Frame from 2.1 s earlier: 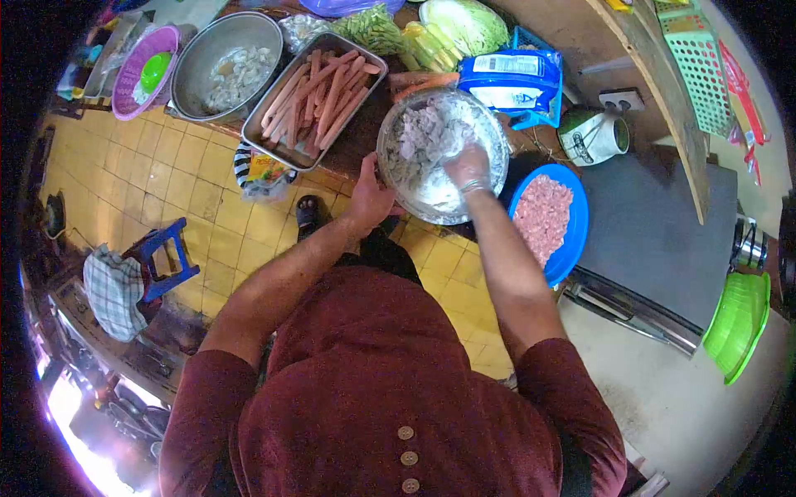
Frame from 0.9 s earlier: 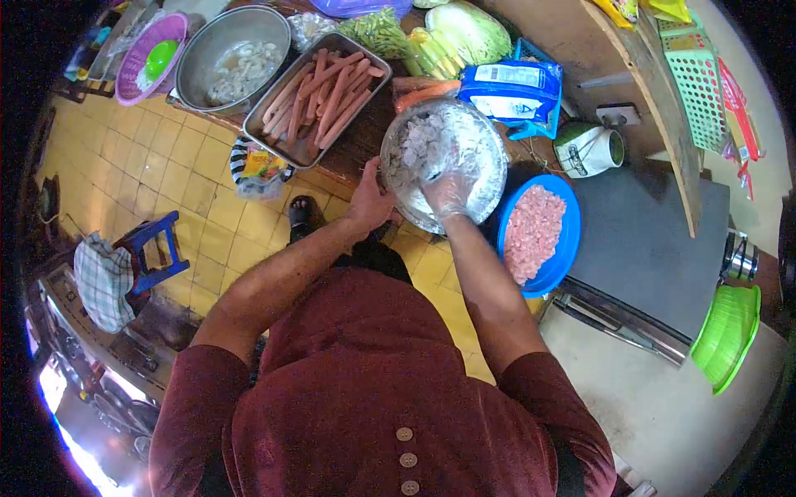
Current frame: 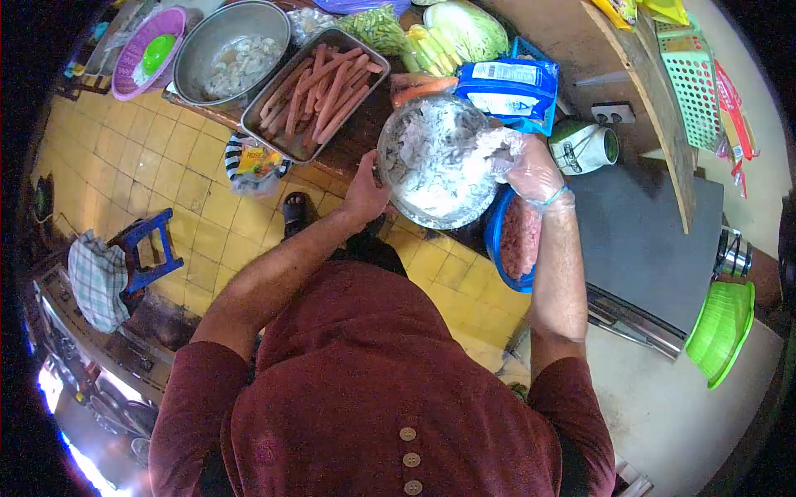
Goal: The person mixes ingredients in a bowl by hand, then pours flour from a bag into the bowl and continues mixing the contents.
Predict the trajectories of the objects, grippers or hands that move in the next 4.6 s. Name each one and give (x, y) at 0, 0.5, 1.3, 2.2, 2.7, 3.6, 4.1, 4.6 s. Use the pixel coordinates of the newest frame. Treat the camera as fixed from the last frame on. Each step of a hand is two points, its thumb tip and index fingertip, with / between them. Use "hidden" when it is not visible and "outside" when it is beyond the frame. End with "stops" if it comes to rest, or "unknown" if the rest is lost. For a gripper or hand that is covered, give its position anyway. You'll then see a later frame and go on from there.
flour-coated food pieces: (440, 153) (419, 150) (429, 168) (433, 154) stops
right hand: (487, 159)/(480, 146) (413, 178)/(406, 153) (421, 167)/(412, 143) (449, 161)/(457, 143) (493, 144)/(494, 137) (457, 161)/(458, 160) (429, 161)/(457, 153) (450, 168)/(459, 150)

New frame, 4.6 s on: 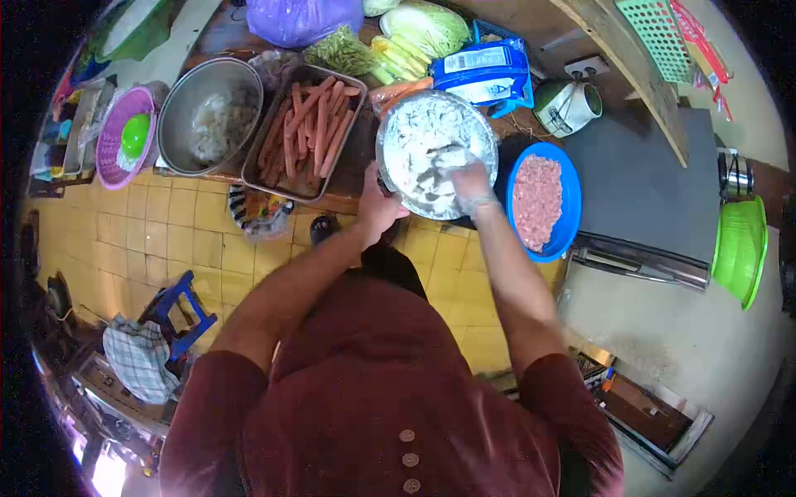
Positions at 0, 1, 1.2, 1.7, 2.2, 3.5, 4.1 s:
flour-coated food pieces: (430, 152) (454, 143) (479, 159) (452, 153) (444, 149) (475, 161) (521, 171)
left hand: (401, 192)/(381, 161) (406, 194)/(385, 168) (409, 192)/(386, 168) (412, 193)/(392, 167) (408, 190)/(383, 165) (405, 169)/(393, 136) (508, 63)/(490, 53)
right hand: (450, 166)/(453, 146) (449, 190)/(437, 183) (459, 153)/(445, 144) (433, 149)/(426, 120) (444, 139)/(438, 124) (445, 162)/(446, 136) (497, 183)/(492, 157)

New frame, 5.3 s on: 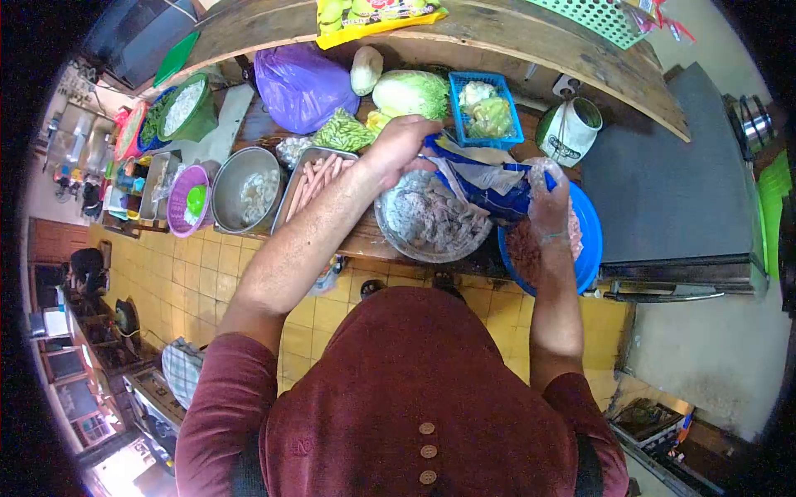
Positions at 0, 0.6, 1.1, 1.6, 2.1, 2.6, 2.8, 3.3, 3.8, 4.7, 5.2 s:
blue and white flour bag: (488, 178) (470, 152) (471, 146) (478, 150) (503, 173) (495, 174) (499, 175) (484, 167) (481, 167) (461, 176) (453, 144)
left hand: (437, 121)/(440, 128) (437, 184)/(437, 145) (458, 194)/(455, 130) (473, 194)/(467, 147) (500, 206)/(496, 161) (473, 188)/(470, 153) (482, 200)/(481, 155) (475, 200)/(475, 161) (498, 129)/(480, 127) (485, 102)/(485, 104) (428, 89)/(432, 91)
right hand: (533, 163)/(527, 163) (495, 101)/(499, 109) (453, 107)/(452, 102) (456, 108)/(458, 106) (488, 123)/(493, 125) (511, 129)/(509, 131) (514, 131)/(511, 135) (496, 123)/(495, 126) (540, 157)/(529, 153) (485, 149)/(458, 153) (488, 152)/(467, 164)

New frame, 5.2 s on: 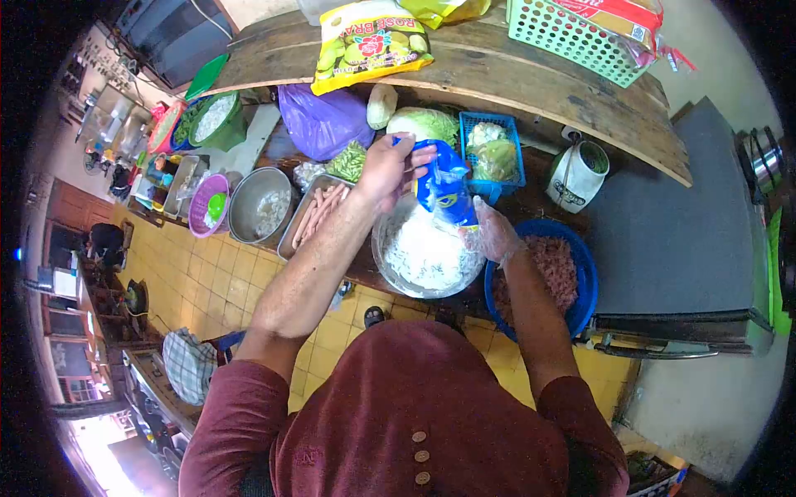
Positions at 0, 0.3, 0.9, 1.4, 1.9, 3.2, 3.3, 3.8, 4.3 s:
blue and white flour bag: (444, 186) (443, 183) (449, 126) (449, 135) (440, 151) stops
flour-coated food pieces: (428, 252) (428, 252) (428, 252) (428, 252) (420, 247) (429, 250) (421, 244) (407, 240) (422, 233)
left hand: (414, 134)/(419, 136) (413, 138)/(419, 139) (422, 110)/(427, 108) (437, 105)/(439, 99) (412, 130)/(426, 131) (394, 272)/(383, 262) stops
right hand: (478, 195)/(458, 206) (467, 192)/(444, 189) (473, 184)/(459, 197) (461, 233)/(456, 240) (428, 248)/(429, 239) (411, 249)/(416, 221) (412, 246)/(412, 222) (422, 237)/(418, 227) (431, 239)/(436, 220)

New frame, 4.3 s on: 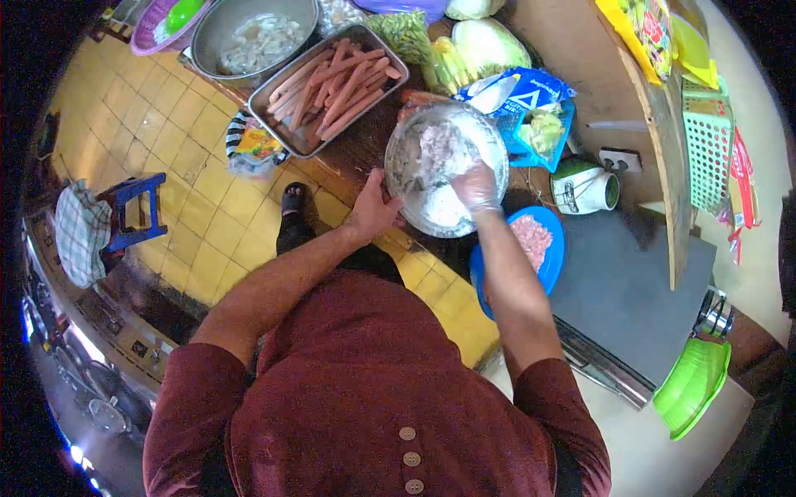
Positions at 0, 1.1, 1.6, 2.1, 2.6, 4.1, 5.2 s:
flour-coated food pieces: (442, 158) (447, 169) (438, 175) (453, 170) (444, 173) stops
right hand: (451, 171)/(464, 153) (458, 153)/(458, 139) (429, 170)/(427, 154) (486, 163)/(488, 151) (460, 194)/(464, 170) (499, 169)/(496, 153) (479, 166)/(474, 148)

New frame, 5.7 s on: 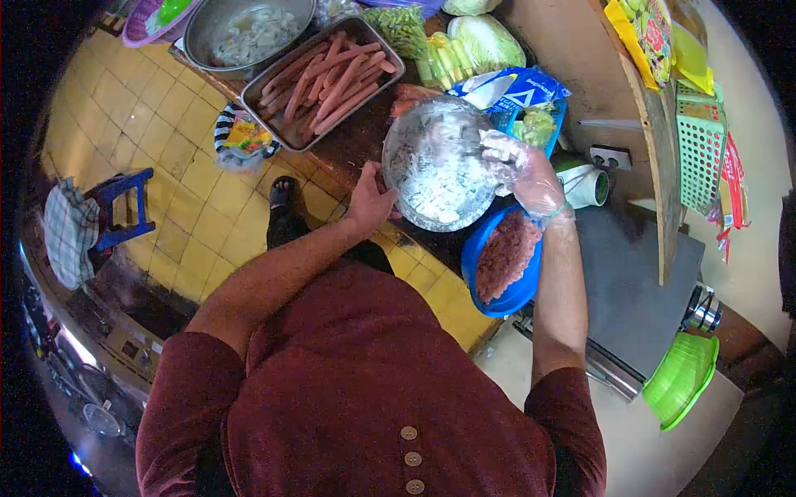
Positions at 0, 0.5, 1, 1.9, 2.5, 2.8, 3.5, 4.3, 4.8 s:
flour-coated food pieces: (445, 164) (428, 158) (442, 168) (436, 162) (445, 166) (441, 166) (436, 169) (443, 171) (443, 178)
left hand: (398, 186)/(388, 170) (400, 185)/(391, 170) (397, 188)/(388, 170) (396, 189)/(389, 167) (391, 183)/(386, 159) (387, 185)/(379, 159) (383, 178)/(377, 142) (388, 183)/(381, 149) (389, 182)/(381, 147)
right hand: (492, 167)/(484, 149) (433, 166)/(435, 143) (463, 155)/(472, 142) (429, 166)/(463, 159) (477, 166)/(485, 146) (492, 171)/(499, 162) (476, 153)/(475, 147) (472, 163)/(477, 128) (505, 166)/(502, 157)

